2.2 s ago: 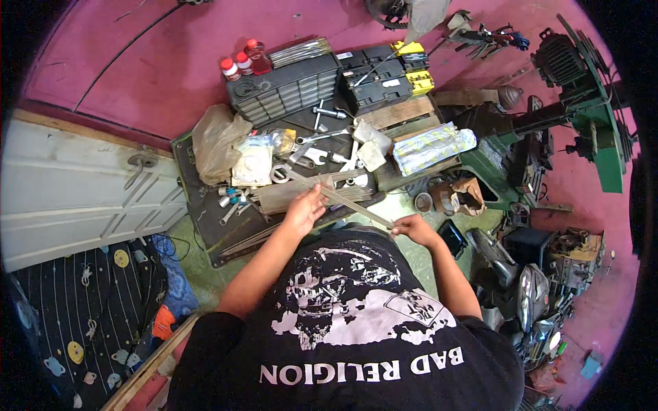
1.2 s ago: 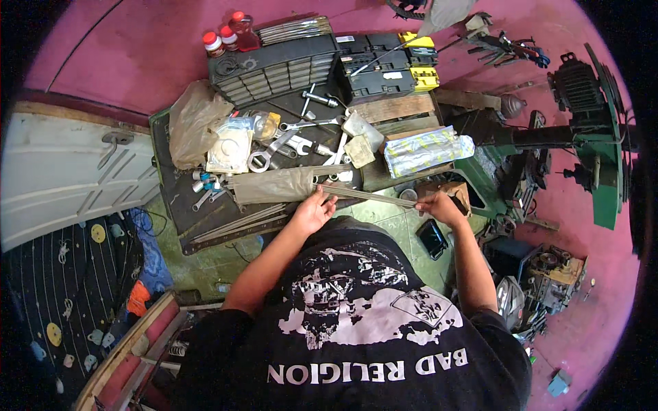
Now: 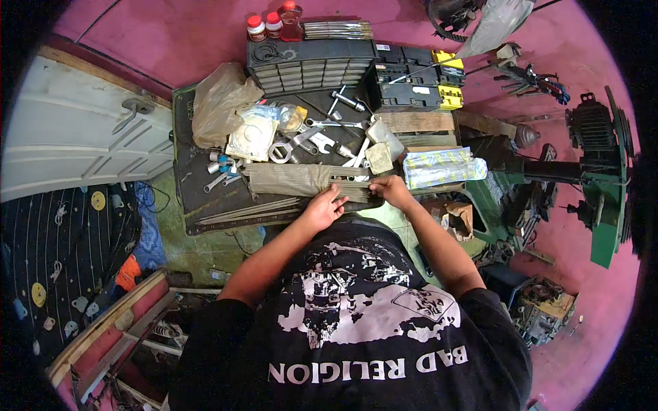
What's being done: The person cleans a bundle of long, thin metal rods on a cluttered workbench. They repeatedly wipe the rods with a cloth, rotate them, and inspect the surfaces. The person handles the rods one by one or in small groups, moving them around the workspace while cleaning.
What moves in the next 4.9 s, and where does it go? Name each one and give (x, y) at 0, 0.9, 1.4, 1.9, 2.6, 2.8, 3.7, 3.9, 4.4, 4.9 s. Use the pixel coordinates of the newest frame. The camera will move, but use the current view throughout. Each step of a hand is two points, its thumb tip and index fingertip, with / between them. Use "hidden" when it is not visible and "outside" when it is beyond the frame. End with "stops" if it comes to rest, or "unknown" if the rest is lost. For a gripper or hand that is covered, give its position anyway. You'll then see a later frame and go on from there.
left hand: (333, 184)/(338, 184) (322, 190)/(331, 193) (258, 176)/(256, 155) (276, 172)/(276, 166) (271, 182)/(270, 179) (270, 180)/(269, 178) (254, 200)/(251, 177) (253, 197)/(247, 177) (258, 198)/(249, 178) (260, 198)/(250, 176)
right hand: (371, 187)/(370, 184) (362, 188)/(360, 179) (358, 185)/(356, 165) (351, 183)/(348, 172) (331, 192)/(330, 183) (337, 187)/(336, 181) (366, 206)/(370, 183) (367, 210)/(382, 185) (353, 216)/(373, 189) (353, 216)/(374, 189)

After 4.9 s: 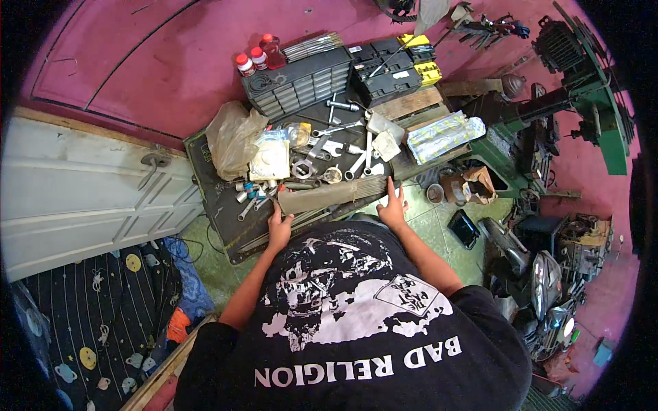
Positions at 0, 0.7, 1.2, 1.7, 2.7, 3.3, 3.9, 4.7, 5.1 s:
right hand: (379, 207)/(390, 177) (379, 199)/(389, 171) (374, 199)/(384, 171) (387, 193)/(377, 168) (380, 197)/(370, 175) (374, 191)/(368, 183) (371, 204)/(366, 183) stops

